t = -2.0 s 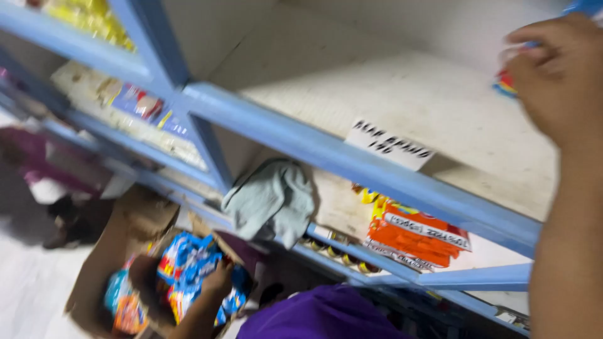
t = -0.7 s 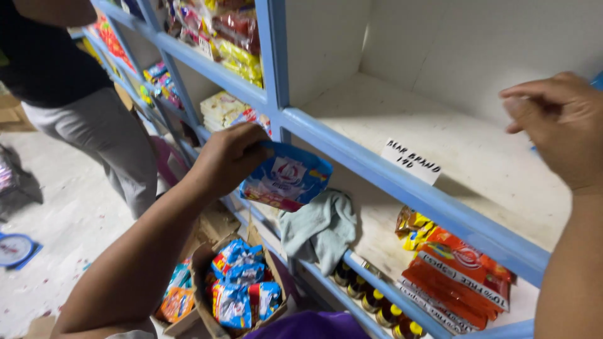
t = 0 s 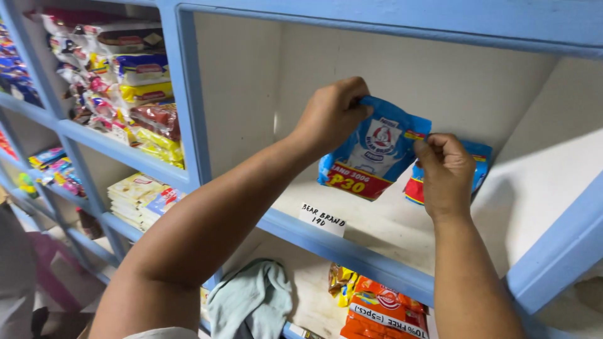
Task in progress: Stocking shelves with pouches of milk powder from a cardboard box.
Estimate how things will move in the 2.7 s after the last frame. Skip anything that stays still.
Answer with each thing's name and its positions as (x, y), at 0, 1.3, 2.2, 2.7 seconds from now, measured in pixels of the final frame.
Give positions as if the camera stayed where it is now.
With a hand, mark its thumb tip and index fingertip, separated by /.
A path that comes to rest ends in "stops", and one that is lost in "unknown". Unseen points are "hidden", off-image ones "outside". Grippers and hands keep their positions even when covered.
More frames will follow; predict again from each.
blue Bear Brand milk pouch (P30 label): (374, 151) (356, 148) (359, 135) (360, 133)
left hand: (369, 108)/(365, 104) (357, 164)/(358, 137) (356, 164)/(356, 131) (356, 176)/(364, 144)
right hand: (412, 146)/(417, 147) (395, 182)/(398, 179) (398, 167)/(402, 167) (383, 179)/(392, 172)

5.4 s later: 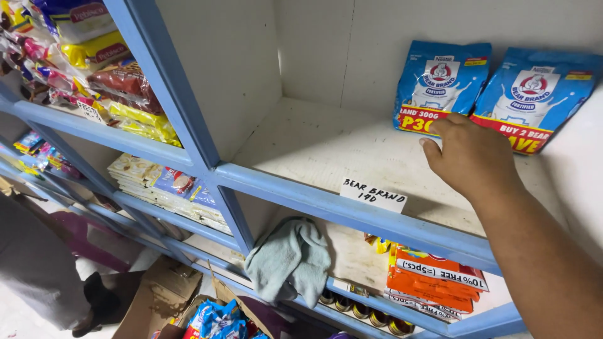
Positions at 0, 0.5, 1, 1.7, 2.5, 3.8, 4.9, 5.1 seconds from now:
blue Bear Brand milk pouch (P30 label): hidden (207, 252) (326, 269) (348, 282) (349, 290) (358, 314) (374, 310) (372, 314)
right hand: (423, 144)/(436, 133) (377, 159)/(371, 136) (332, 298)/(346, 217) (347, 295)/(373, 249) (347, 305)/(375, 265) (392, 293)/(384, 294) (412, 281)/(401, 272) (405, 292)/(402, 278)

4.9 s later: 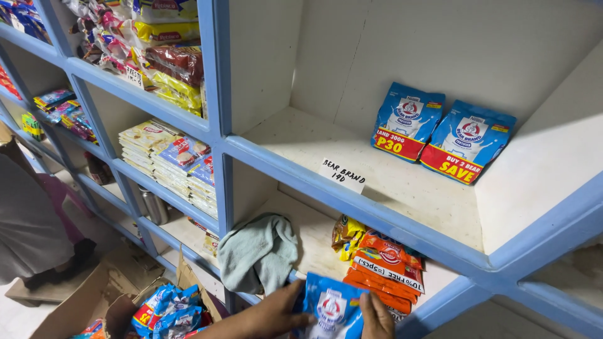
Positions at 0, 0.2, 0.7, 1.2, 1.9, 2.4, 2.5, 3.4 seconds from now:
blue Bear Brand milk pouch (P30 label): (332, 309) (329, 317) (345, 279) (412, 134) (405, 128) (416, 138) (419, 141) (438, 147)
left hand: (314, 320)/(312, 284) (309, 331)/(305, 298) (318, 284)/(325, 260) (371, 146)/(375, 105) (381, 127)/(383, 98) (382, 145)/(388, 117) (383, 148)/(390, 123) (354, 159)/(368, 148)
right hand: (368, 294)/(361, 285) (361, 304)/(361, 293) (366, 311)/(380, 287) (428, 154)/(443, 135) (415, 146)/(424, 136) (429, 154)/(435, 150) (431, 157)/(436, 152) (405, 166)/(394, 155)

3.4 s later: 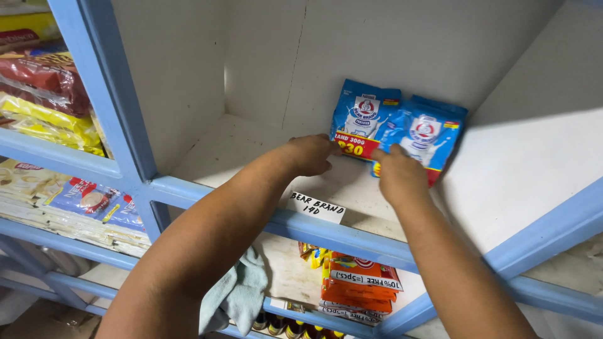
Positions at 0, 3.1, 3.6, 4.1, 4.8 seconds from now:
blue Bear Brand milk pouch (P30 label): (421, 141) (440, 129) stops
blue Bear Brand milk pouch (SAVE label): hidden outside (143, 322) (304, 228) (391, 151)
left hand: (328, 168)/(340, 151) outside (125, 331)/(111, 327) (300, 188)/(277, 182) (377, 97)/(357, 97)
right hand: (387, 168)/(372, 155) (403, 142)/(403, 146) (380, 152)/(384, 147) (386, 213)/(384, 178) (455, 118)/(453, 113)

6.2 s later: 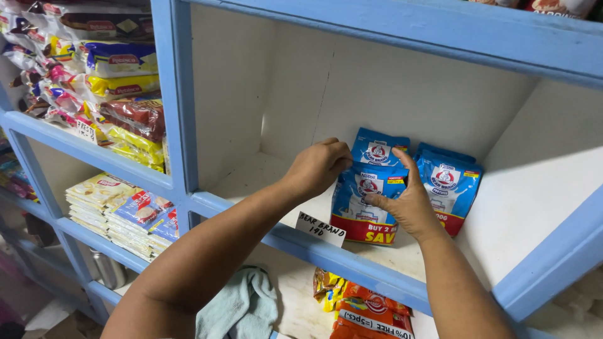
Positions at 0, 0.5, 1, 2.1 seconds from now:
blue Bear Brand milk pouch (SAVE label): (368, 202) (365, 201) (369, 192) (375, 172)
left hand: (347, 163)/(347, 162) (345, 166)/(348, 162) (350, 158)/(353, 153) (353, 177)/(350, 139)
right hand: (366, 200)/(391, 150) (400, 174)/(397, 170) (399, 165)/(397, 161) (395, 185)/(409, 178)

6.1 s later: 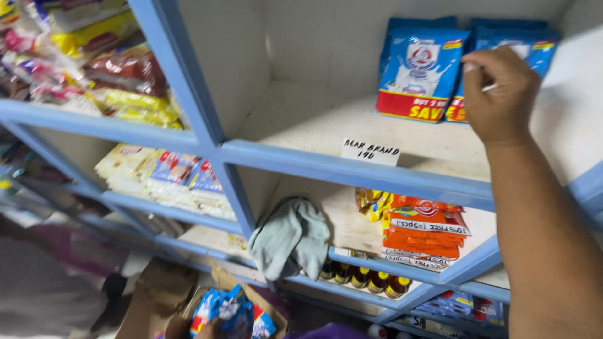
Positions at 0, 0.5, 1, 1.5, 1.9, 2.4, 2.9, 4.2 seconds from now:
blue Bear Brand milk pouch (P30 label): hidden (331, 310) (388, 308) (401, 293) (390, 280) (368, 275) (380, 267) (393, 285)
left hand: (226, 332)/(229, 317) (300, 304)/(303, 296) (366, 286)/(370, 283) (388, 273)/(391, 263) (368, 264)/(371, 267) (344, 252)/(349, 256) (352, 259)/(352, 251) (366, 304)/(372, 273)
right hand: (469, 67)/(464, 68) (351, 301)/(339, 268) (403, 308)/(391, 286) (423, 276)/(431, 273) (419, 260)/(423, 263) (383, 270)/(379, 258) (401, 263)/(398, 248) (419, 250)/(415, 252)

